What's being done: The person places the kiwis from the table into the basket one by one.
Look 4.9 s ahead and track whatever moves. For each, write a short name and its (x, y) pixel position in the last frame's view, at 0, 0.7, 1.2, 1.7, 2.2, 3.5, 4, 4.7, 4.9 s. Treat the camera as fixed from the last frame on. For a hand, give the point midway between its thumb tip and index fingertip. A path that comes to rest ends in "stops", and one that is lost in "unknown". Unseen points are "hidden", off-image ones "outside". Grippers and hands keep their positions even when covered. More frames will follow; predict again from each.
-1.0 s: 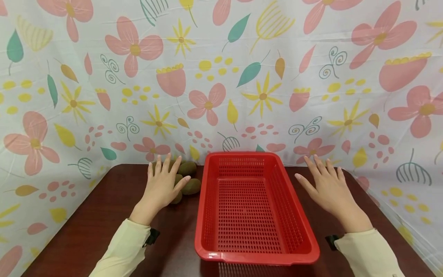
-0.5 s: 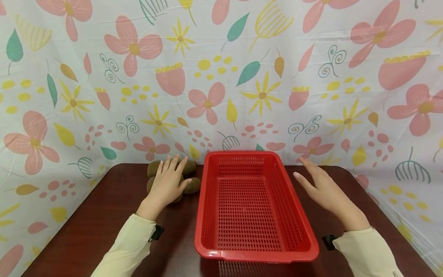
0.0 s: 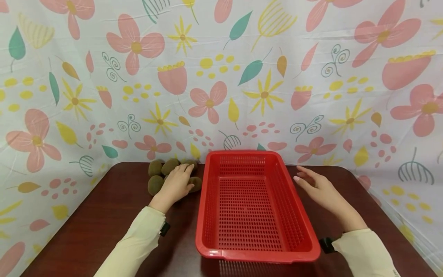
brown kiwi: (194, 184) (194, 184) (196, 183) (196, 181) (197, 180) (204, 152) (233, 155) (261, 192) (265, 203)
left hand: (201, 175) (203, 184) (202, 184) (202, 182) (203, 181) (210, 157) (239, 158) (269, 191) (274, 201)
right hand: (303, 172) (299, 181) stops

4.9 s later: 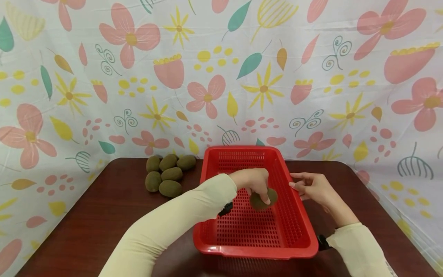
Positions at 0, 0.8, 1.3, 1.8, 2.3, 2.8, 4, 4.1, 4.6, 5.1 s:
brown kiwi: (264, 199) (270, 230) (273, 234) (270, 231) stops
left hand: (273, 197) (285, 219) (283, 231) (281, 222) (267, 199) (234, 165) (180, 182) (179, 183) (181, 185) (181, 188)

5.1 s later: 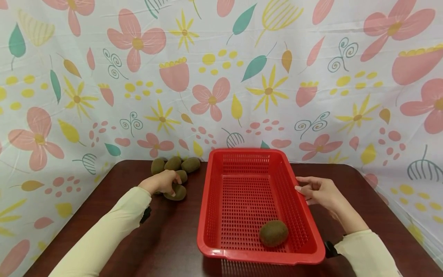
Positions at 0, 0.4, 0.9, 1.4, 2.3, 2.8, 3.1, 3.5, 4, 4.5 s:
brown kiwi: (175, 192) (175, 193) (175, 194) (179, 187) (213, 162) (241, 161) (252, 168) (262, 183) (265, 203) (267, 207)
left hand: (185, 190) (186, 191) (187, 191) (191, 182) (224, 160) (252, 160) (263, 166) (273, 183) (275, 199) (278, 204)

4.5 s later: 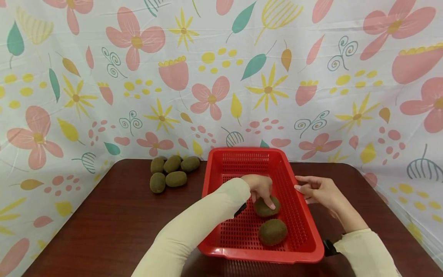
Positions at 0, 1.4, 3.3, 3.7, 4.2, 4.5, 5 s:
left hand: (277, 202) (263, 165) (163, 175) (162, 175) (161, 176) (159, 175) (163, 170)

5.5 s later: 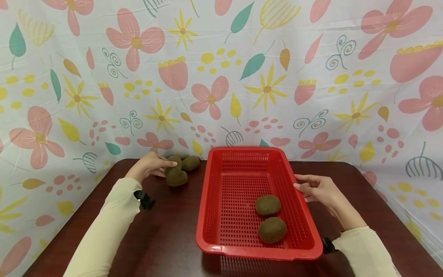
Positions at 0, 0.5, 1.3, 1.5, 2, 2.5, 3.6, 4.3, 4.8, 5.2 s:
brown kiwi: (173, 166) (193, 156) (232, 150) (238, 155) (250, 171) (256, 181) (264, 188) stops
left hand: (179, 162) (199, 150) (241, 148) (247, 150) (261, 168) (267, 174) (275, 185) (260, 155) (211, 145) (190, 159)

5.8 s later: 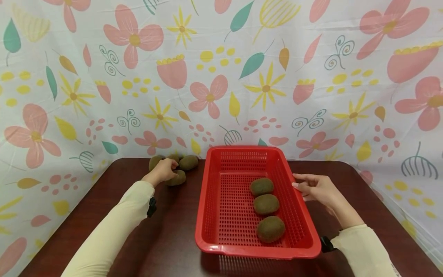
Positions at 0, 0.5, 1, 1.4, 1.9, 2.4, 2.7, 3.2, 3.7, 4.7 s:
brown kiwi: (176, 178) (176, 175) (177, 174) (177, 174) (177, 170) (183, 159) (188, 154) (206, 145) (228, 143) (253, 158)
left hand: (185, 171) (184, 173) (183, 173) (184, 175) (184, 168) (190, 156) (196, 151) (211, 147) (235, 147) (261, 157)

